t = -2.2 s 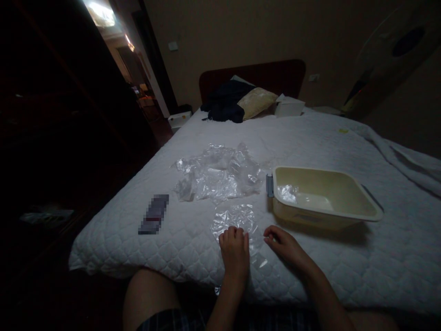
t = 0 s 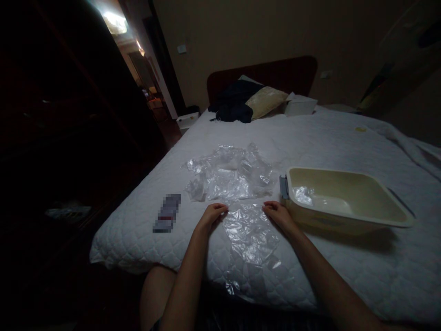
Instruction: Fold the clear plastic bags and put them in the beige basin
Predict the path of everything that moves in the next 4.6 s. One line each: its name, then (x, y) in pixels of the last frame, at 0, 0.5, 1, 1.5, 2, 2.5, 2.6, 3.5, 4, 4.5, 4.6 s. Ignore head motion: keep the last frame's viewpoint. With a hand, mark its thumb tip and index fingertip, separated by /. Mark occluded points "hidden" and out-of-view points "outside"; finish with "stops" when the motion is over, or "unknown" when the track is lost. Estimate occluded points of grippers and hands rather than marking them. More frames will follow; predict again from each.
clear plastic bag: (249, 241) (250, 241) (250, 249) (249, 252) (249, 252) (248, 252) (250, 252) (252, 251) (253, 241) (257, 255) (256, 255)
left hand: (229, 208)/(228, 209) (234, 209)/(232, 204) (228, 218)/(232, 217) (227, 234)/(234, 231) (228, 232)/(234, 225) (230, 235)/(235, 231) (230, 236)/(235, 233) (229, 223)/(227, 221) (228, 217)/(230, 211) (232, 245)/(237, 244) (231, 251)/(237, 249)
right hand: (264, 207)/(264, 205) (265, 207)/(266, 207) (271, 218)/(270, 218) (276, 244)/(267, 237) (266, 222)/(260, 219) (260, 219)/(259, 216) (270, 218)/(269, 216) (266, 219)/(268, 220) (267, 210)/(267, 211) (282, 245)/(277, 243) (284, 252)/(278, 250)

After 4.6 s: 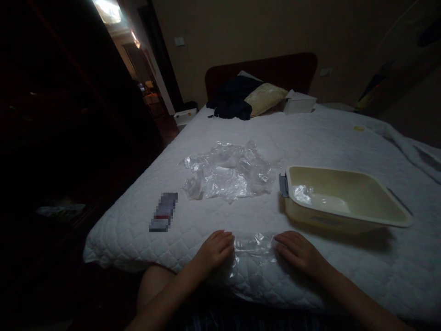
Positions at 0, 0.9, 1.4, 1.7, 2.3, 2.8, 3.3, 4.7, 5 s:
clear plastic bag: (254, 255) (255, 257) (255, 256) (255, 250) (255, 238) (249, 242) (246, 239) (252, 230) (255, 243)
left hand: (229, 251)/(235, 249) (231, 231)/(233, 229) (232, 231)/(234, 229) (232, 230)/(235, 225) (237, 243)/(240, 237) (238, 252)/(241, 238) (219, 229)/(222, 225) (229, 229)/(234, 227) (229, 258)/(239, 253)
right hand: (282, 252)/(276, 250) (277, 234)/(278, 236) (275, 232)/(273, 229) (275, 227)/(273, 225) (269, 217)/(268, 213) (256, 214)/(252, 214) (273, 212)/(269, 211) (274, 220)/(270, 218) (283, 248)/(274, 243)

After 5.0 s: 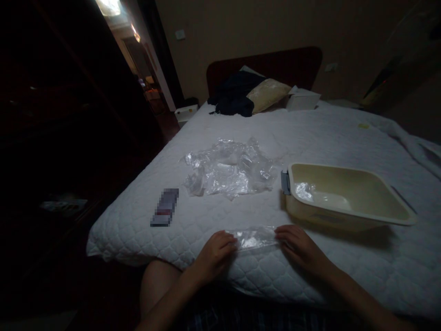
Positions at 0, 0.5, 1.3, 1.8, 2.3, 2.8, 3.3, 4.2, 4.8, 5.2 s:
clear plastic bag: (256, 239) (256, 242) (250, 238) (251, 236) (253, 238) (248, 240) (248, 240) (257, 249) (259, 245) (262, 244)
left hand: (230, 253)/(240, 249) (235, 260)/(244, 246) (242, 259)/(244, 237) (228, 226)/(229, 222) (247, 225)/(245, 226) (244, 230)/(240, 230) (245, 237)/(237, 233) (257, 232)/(253, 230) (255, 227)/(251, 219) (262, 248)/(259, 225)
right hand: (284, 244)/(275, 239) (284, 248)/(271, 238) (278, 223)/(272, 219) (290, 225)/(285, 219) (260, 246)/(267, 245) (263, 237)/(262, 228) (257, 240)/(252, 232) (264, 242)/(261, 231) (267, 237)/(263, 235) (269, 236)/(265, 231)

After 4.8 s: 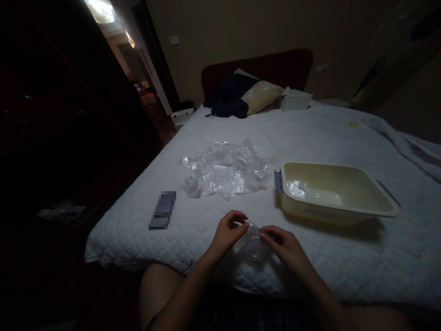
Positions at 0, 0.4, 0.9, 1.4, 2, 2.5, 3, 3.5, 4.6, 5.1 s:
clear plastic bag: (254, 242) (257, 241) (258, 239) (257, 235) (260, 229) (259, 236) (257, 232) (259, 233) (297, 183) (293, 187)
left hand: (250, 224)/(246, 218) (256, 244)/(254, 223) (256, 240)/(253, 238) (252, 232)/(251, 233) (242, 226)/(238, 223) (253, 234)/(258, 236) (252, 232)/(257, 236) (254, 232)/(258, 235) (241, 207)/(243, 211) (241, 207)/(244, 211)
right hand: (261, 234)/(258, 233) (263, 233)/(259, 228) (264, 230)/(261, 223) (261, 230)/(259, 230) (269, 225)/(265, 222) (265, 230)/(261, 226) (268, 227)/(261, 224) (262, 234)/(260, 232) (301, 187)/(307, 184) (298, 189)/(302, 186)

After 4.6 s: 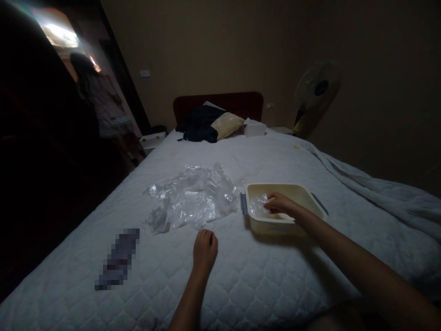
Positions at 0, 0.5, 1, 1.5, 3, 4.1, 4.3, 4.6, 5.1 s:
clear plastic bag: hidden hidden hidden hidden (217, 188) (217, 192) (211, 199) (208, 228) (208, 238)
left hand: (213, 235)/(216, 239) (213, 235)/(216, 239) (213, 235)/(216, 238) (212, 235)/(216, 238) (210, 238)/(215, 239) (210, 237)/(213, 239) (207, 233)/(210, 236) (194, 238)/(208, 234) (198, 238)/(200, 232)
right hand: (262, 206)/(267, 204) (263, 208)/(265, 205) (261, 208)/(255, 203) (259, 214)/(251, 209) (211, 201)/(212, 202) (216, 177)/(219, 183) (212, 180)/(213, 189) (212, 208)/(210, 224) (230, 228)/(227, 239)

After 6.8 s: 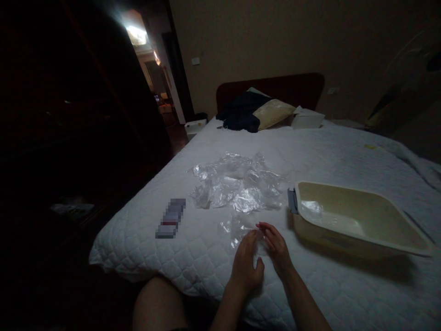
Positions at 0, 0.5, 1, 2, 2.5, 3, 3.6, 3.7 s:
clear plastic bag: (244, 232) (251, 238) (257, 249) (261, 272) (269, 270) (264, 271) (262, 265) (263, 266)
left hand: (257, 261)/(256, 234) (237, 241)/(227, 227) (245, 234)/(247, 237) (237, 249)/(238, 264) (258, 264)/(251, 246) (239, 232)/(243, 232) (235, 218)/(234, 213) (239, 230)/(243, 224)
right hand: (267, 230)/(261, 224) (268, 230)/(266, 225) (270, 228)/(265, 226) (266, 225)/(264, 227) (264, 227)/(263, 228) (267, 231)/(267, 231) (282, 233)/(282, 228) (279, 233)/(277, 228)

